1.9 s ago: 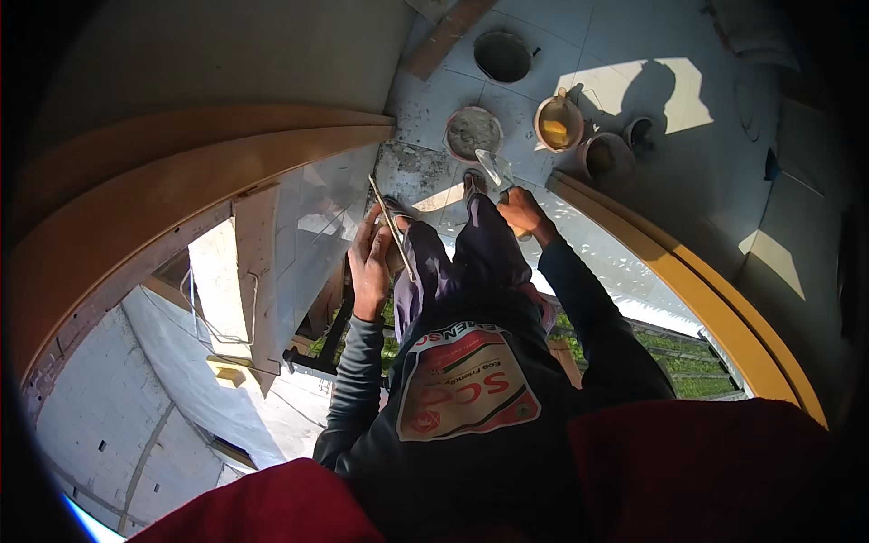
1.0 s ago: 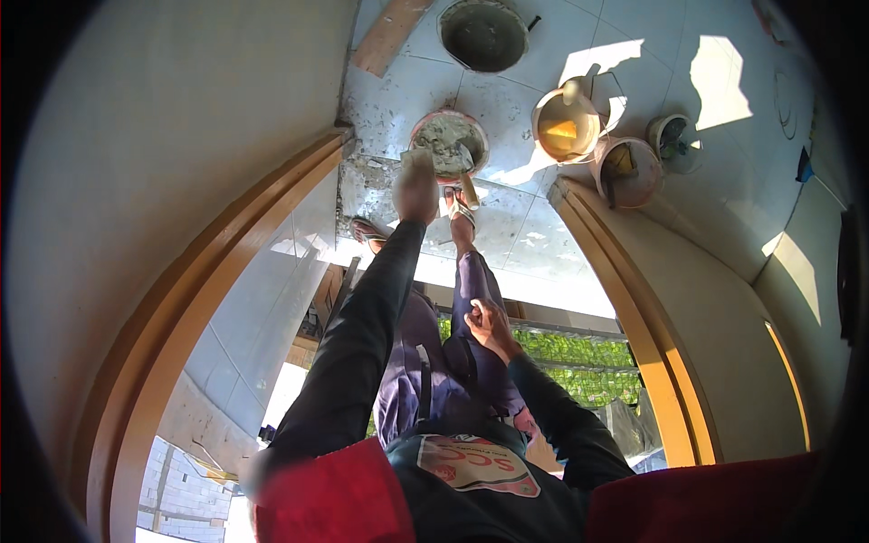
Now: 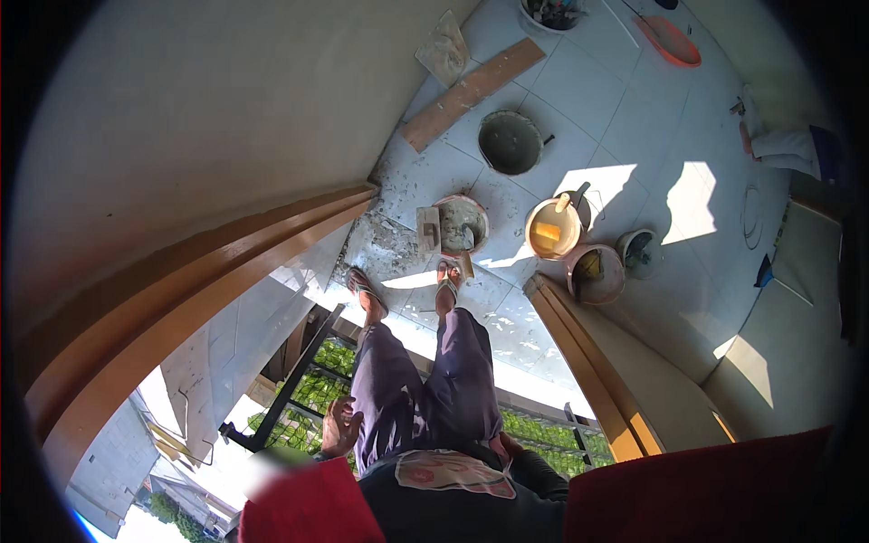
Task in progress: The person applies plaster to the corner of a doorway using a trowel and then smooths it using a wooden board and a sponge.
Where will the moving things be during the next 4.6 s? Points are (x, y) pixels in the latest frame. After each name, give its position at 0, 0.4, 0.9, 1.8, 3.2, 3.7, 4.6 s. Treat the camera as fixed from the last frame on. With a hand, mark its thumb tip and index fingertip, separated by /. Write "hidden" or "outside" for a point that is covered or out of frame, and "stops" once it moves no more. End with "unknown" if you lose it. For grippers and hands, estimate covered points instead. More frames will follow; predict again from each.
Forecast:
yellow sponge float with handle: (166, 445) (166, 445) (166, 445) (172, 451) (222, 444) (163, 356) (162, 380)
left hand: (361, 414)/(353, 398) (365, 465)/(366, 452) (358, 473)/(369, 464) (231, 437)/(220, 431) (234, 462)/(235, 462) (205, 459)/(207, 452) (255, 436)/(260, 427)
right hand: (489, 426)/(486, 426) (521, 387)/(515, 390) (535, 370)/(526, 376) (172, 452)/(162, 438) (214, 447)/(209, 423) (156, 361)/(151, 334) (162, 381)/(153, 369)

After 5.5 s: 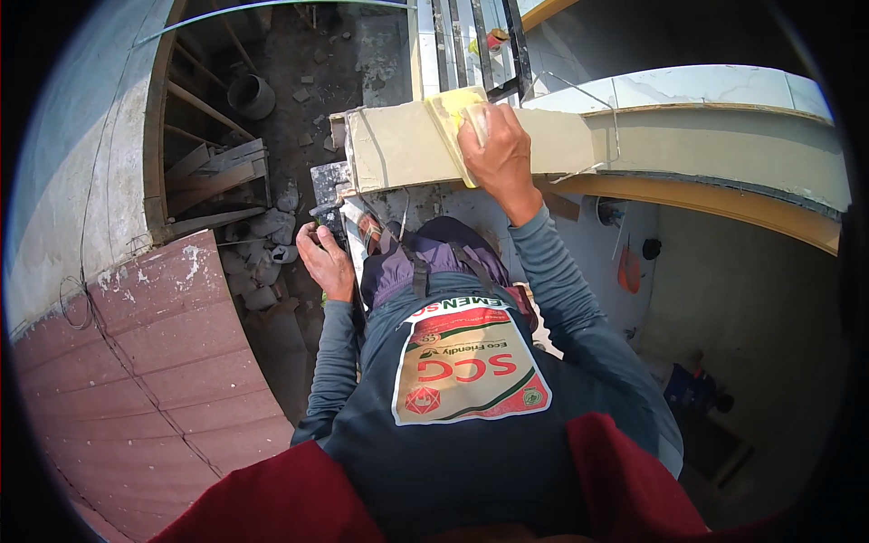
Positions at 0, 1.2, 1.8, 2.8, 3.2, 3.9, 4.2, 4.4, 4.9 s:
yellow sponge float with handle: (464, 132) (438, 123) (486, 145) (530, 146) (602, 153) (792, 146) (715, 167) (823, 209) hidden
left hand: (322, 227)/(312, 224) (321, 227)/(307, 226) (321, 229)/(306, 227) (324, 229)/(308, 229) (321, 228)/(306, 226) (319, 230)/(304, 228) (307, 231)/(292, 229) (214, 182)/(198, 175) (747, 117)/(754, 92)
right hand: (480, 128)/(491, 117) (456, 136)/(469, 122) (489, 148)/(501, 136) (536, 147)/(546, 136) (597, 176)/(620, 156) (785, 163)/(798, 153) (710, 189)/(726, 176) (815, 222)/(832, 217) unknown

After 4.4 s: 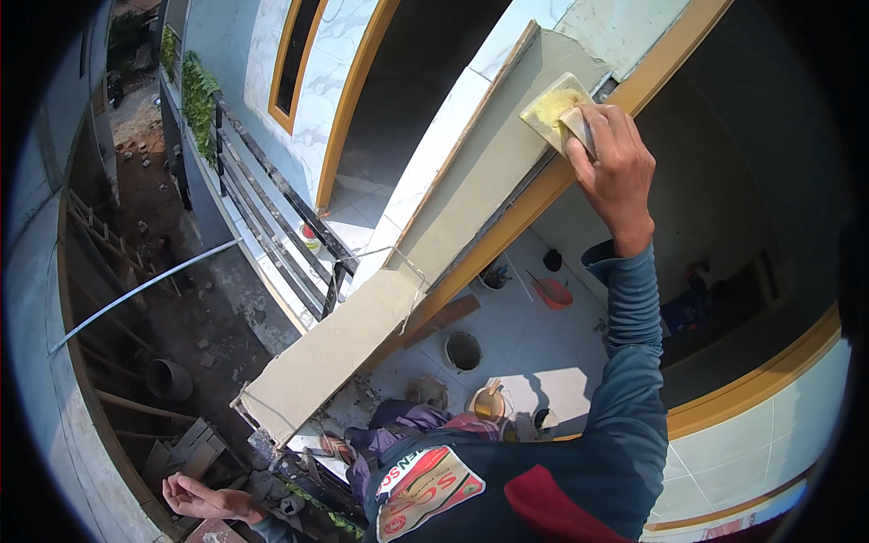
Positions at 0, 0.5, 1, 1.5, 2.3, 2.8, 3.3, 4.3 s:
yellow sponge float with handle: (565, 118) (607, 76) (575, 64) (477, 204) (592, 101) (484, 181) (477, 220) (534, 95)
left hand: (185, 479)/(172, 477) (460, 143)/(454, 114) (467, 123)/(468, 120) (469, 128)/(484, 126) (470, 155)/(480, 141) (453, 145)/(469, 138) (459, 132)/(469, 122) (461, 134)/(472, 130)
right hand: (571, 135)/(577, 110) (620, 97)/(626, 67) (592, 86)/(592, 54) (486, 224)/(475, 196) (606, 122)/(599, 83) (491, 203)/(486, 174) (470, 245)/(468, 215) (540, 116)/(541, 88)

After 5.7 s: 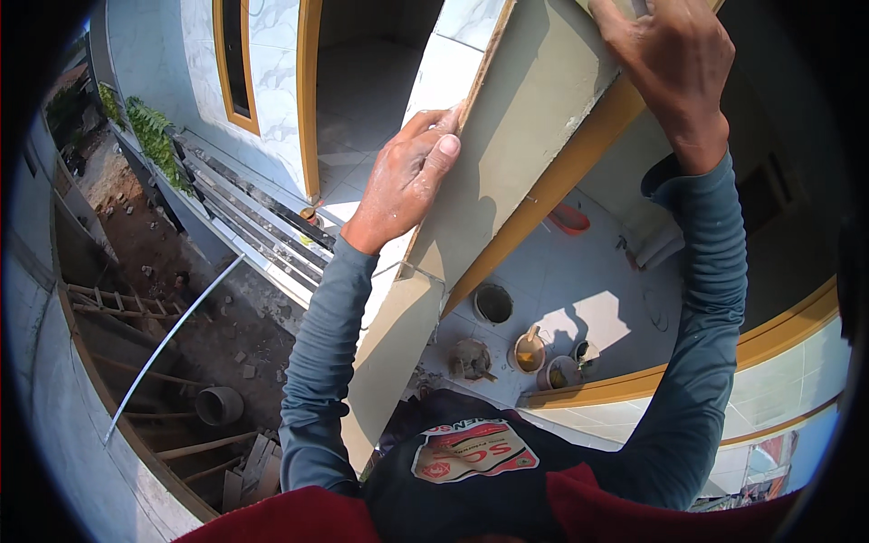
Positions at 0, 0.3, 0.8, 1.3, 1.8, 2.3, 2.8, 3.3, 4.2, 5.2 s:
yellow sponge float with handle: (614, 8) (711, 53) (680, 151) (512, 145) outside (536, 100) (710, 65) (666, 204) (572, 313) (541, 306)
left hand: (461, 137)/(462, 125) (471, 120)/(471, 97) (465, 106)/(457, 79) (462, 101)/(468, 80) (485, 108)/(485, 84) (475, 110)/(483, 89) (467, 99)/(471, 83) (454, 80)/(442, 60) (415, 86)/(381, 53) (378, 104)/(359, 89)
right hand: (615, 3)/outside (716, 52)/(740, 55) (672, 158)/(703, 143) (513, 177)/(504, 142) (642, 0)/outside (542, 132)/(540, 96) (715, 66)/(736, 56) (664, 209)/(684, 196) (571, 308)/(576, 299) (541, 300)/(544, 292)

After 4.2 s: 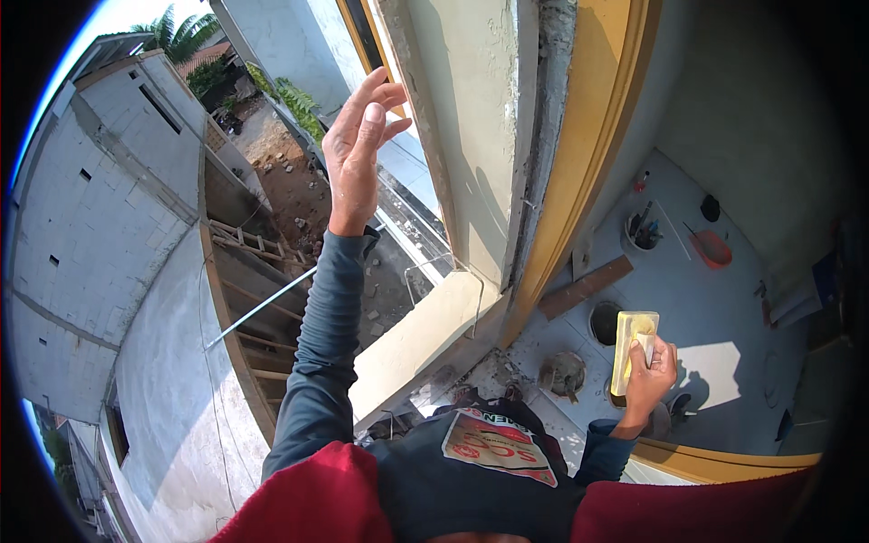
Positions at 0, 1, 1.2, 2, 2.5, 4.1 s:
yellow sponge float with handle: (637, 352) (615, 334) (620, 336) (630, 322) (635, 374) (601, 404)
left hand: (381, 106)/(382, 74) (361, 124)/(375, 106) (394, 165)/(402, 150) (447, 174)/(457, 165) (461, 230)/(468, 224) (443, 196)/(458, 174)
right hand: (637, 345)/(646, 336) (617, 328)/(624, 320) (621, 329)/(628, 322) (630, 316)/(639, 306) (637, 365)/(646, 358) (601, 396)/(611, 392)

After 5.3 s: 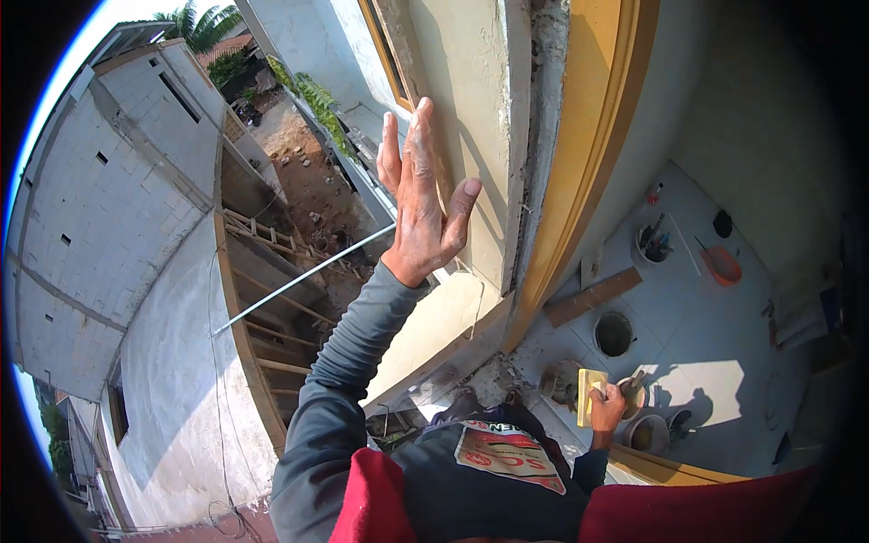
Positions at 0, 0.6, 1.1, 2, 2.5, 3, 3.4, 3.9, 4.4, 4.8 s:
yellow sponge float with handle: (592, 398) (581, 393) (584, 382) (602, 362) (596, 350) (578, 355) (444, 342) (508, 294) (477, 333) (463, 329)
left hand: (479, 184)/(420, 112) (501, 180)/(425, 88) (480, 175)/(408, 80) (476, 230)/(437, 165) (471, 226)/(404, 145) (437, 374)/(421, 335) (445, 419)/(438, 394) (437, 448)/(429, 433) (414, 446)/(407, 434) (406, 441)/(399, 429)
right hand: (593, 390)/(600, 387) (581, 387)/(589, 383) (587, 378)/(594, 373) (605, 355)/(610, 350) (594, 345)/(601, 336) (575, 350)/(580, 337) (448, 340)/(451, 323) (500, 292)/(507, 280) (489, 324)/(492, 313) (473, 318)/(476, 303)

